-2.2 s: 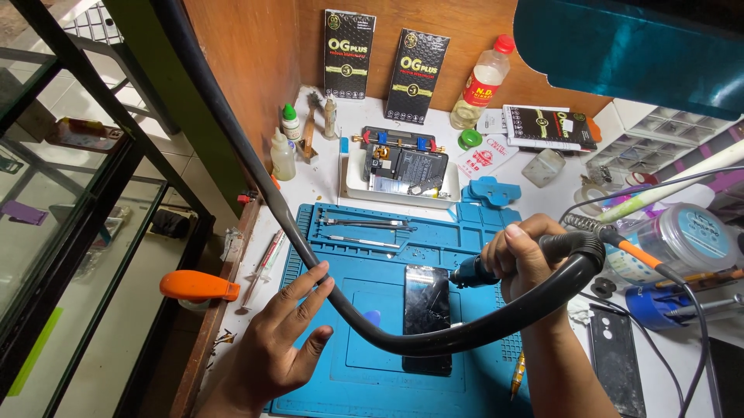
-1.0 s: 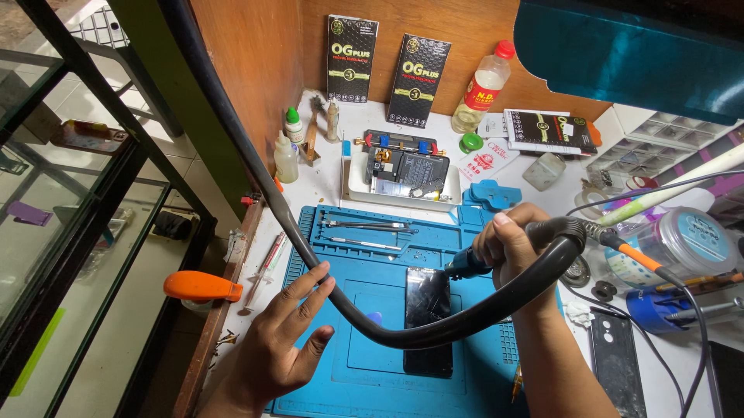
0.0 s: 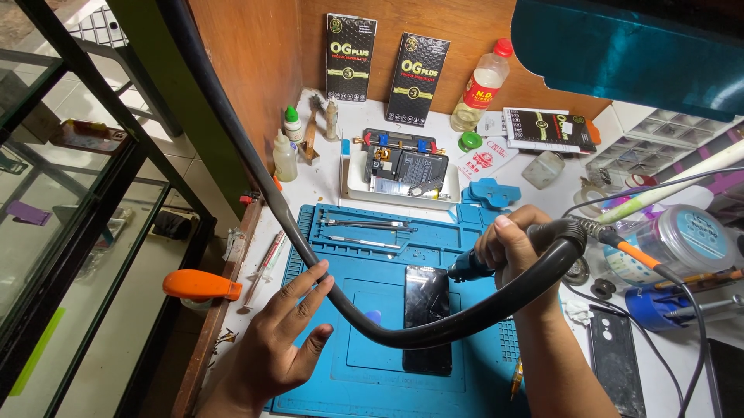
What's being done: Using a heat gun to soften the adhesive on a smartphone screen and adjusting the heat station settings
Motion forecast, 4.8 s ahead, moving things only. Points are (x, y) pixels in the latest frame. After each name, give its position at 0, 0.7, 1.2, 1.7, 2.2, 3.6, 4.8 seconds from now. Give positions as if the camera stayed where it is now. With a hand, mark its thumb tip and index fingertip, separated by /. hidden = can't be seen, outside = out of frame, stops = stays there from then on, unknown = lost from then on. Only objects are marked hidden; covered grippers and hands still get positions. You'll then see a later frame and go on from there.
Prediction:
heat gun with black hose: (475, 265) (478, 270) (477, 277) (477, 286) (479, 309) (480, 368) (434, 370)
left hand: (327, 328)/(332, 279) (328, 328)/(333, 280) (328, 328)/(333, 281) (328, 329)/(333, 281) (329, 330)/(334, 283) (326, 324)/(340, 294) (327, 324)/(340, 297)
right hand: (498, 221)/(508, 245) (499, 228)/(509, 253) (498, 234)/(509, 258) (499, 245)/(511, 269) (499, 272)/(512, 294) (503, 336)/(519, 362) (447, 344)/(469, 365)

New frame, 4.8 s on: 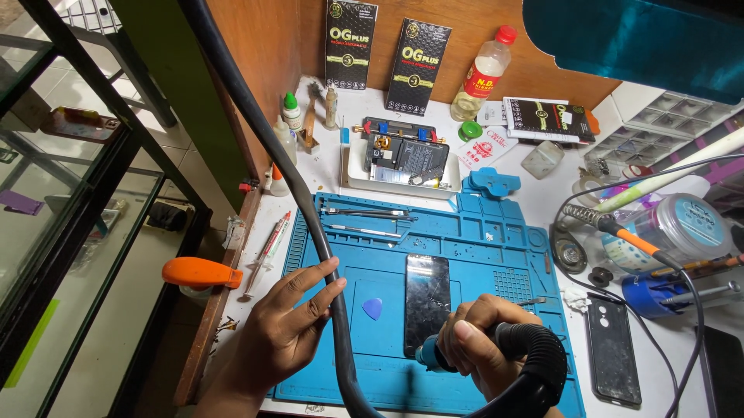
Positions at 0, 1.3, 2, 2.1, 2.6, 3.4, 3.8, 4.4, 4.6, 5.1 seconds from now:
heat gun with black hose: (441, 353) (436, 351) (446, 353) (451, 354) (477, 356) (487, 341) (486, 312) (484, 275) (483, 267) (480, 253)
right hand: (454, 327)/(475, 348) (446, 326)/(466, 348) (460, 327)/(480, 350) (468, 328)/(486, 351) (504, 330)/(513, 354) (519, 314)/(528, 338) (518, 280)/(528, 305) (514, 242)/(524, 266) (511, 230)/(520, 253) (506, 214)/(515, 235)

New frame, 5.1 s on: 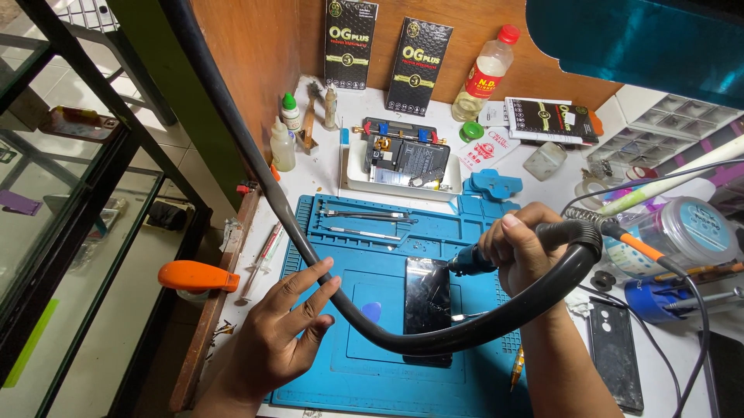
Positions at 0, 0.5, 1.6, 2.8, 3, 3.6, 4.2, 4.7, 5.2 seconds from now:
heat gun with black hose: (479, 259) (479, 282) (454, 359) (430, 268) (429, 257) (426, 256) (428, 274) (427, 279) (426, 284)
right hand: (506, 220)/(515, 241) (504, 245)/(515, 268) (477, 328)/(494, 352) (449, 227)/(461, 248) (450, 215)/(463, 237) (446, 213)/(458, 234) (444, 233)/(459, 253) (444, 238)/(459, 258) (443, 242)/(459, 262)

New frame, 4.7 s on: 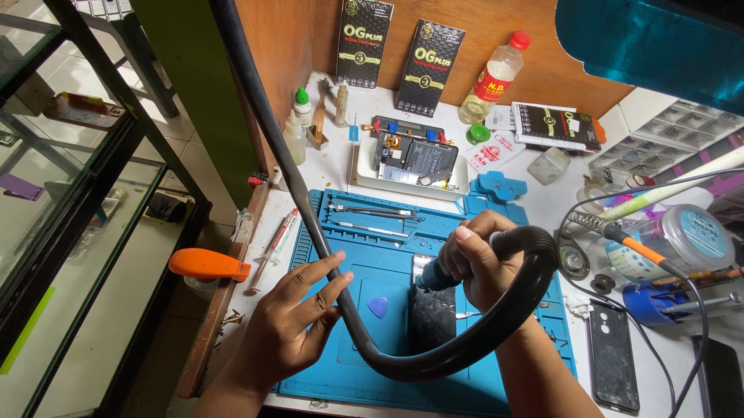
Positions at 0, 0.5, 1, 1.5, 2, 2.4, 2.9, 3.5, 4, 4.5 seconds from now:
heat gun with black hose: (441, 273) (439, 278) (437, 296) (436, 321) (435, 338) (439, 290) (438, 250) (435, 312) (439, 341) (441, 269)
right hand: (459, 234)/(472, 254) (457, 238)/(472, 258) (455, 257)/(472, 278) (453, 282)/(471, 305) (453, 302)/(473, 326) (459, 253)/(475, 274) (457, 211)/(469, 232) (457, 276)/(475, 298) (461, 306)/(479, 331) (464, 230)/(477, 253)

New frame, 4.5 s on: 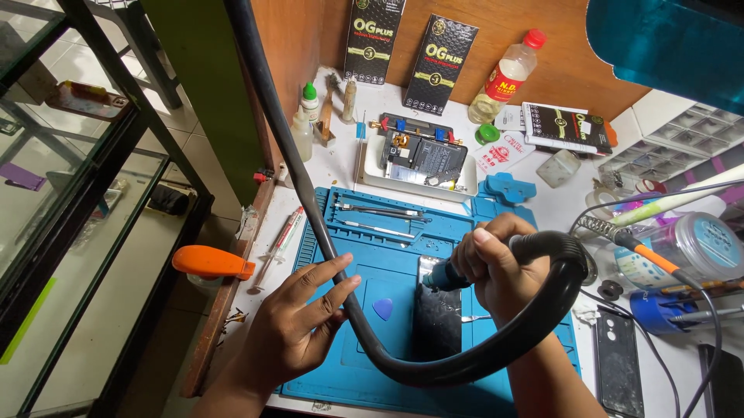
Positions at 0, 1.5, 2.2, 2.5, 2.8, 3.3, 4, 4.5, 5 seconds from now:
heat gun with black hose: (452, 274) (481, 365) (466, 362) (451, 359) (478, 365) (484, 366) (481, 366) (500, 314) (495, 257)
right hand: (477, 235)/(489, 258) (505, 333)/(520, 358) (492, 331)/(505, 358) (478, 329)/(493, 355) (506, 334)/(516, 359) (510, 336)/(523, 361) (507, 334)/(519, 359) (539, 278)/(552, 306) (529, 212)/(538, 241)

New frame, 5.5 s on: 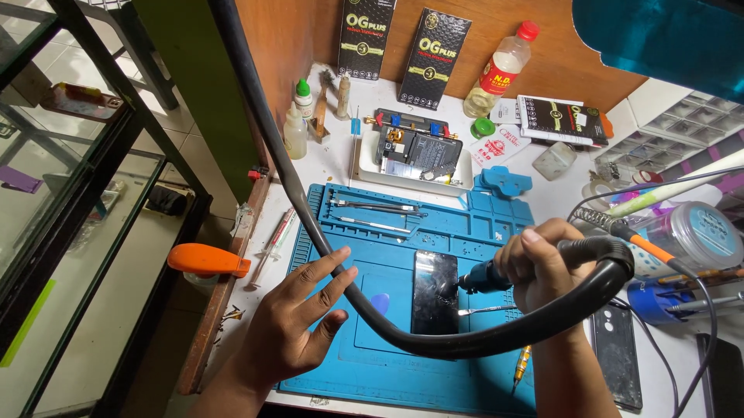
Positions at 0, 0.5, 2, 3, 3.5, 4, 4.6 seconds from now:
heat gun with black hose: (491, 276) (494, 343) (492, 323) (488, 257) (489, 309) (488, 343) (489, 263)
right hand: (526, 236)/(538, 263) (529, 312)/(540, 338) (527, 295)/(538, 321) (523, 220)/(531, 247) (523, 278)/(534, 304) (526, 321)/(534, 346) (525, 232)/(532, 257)

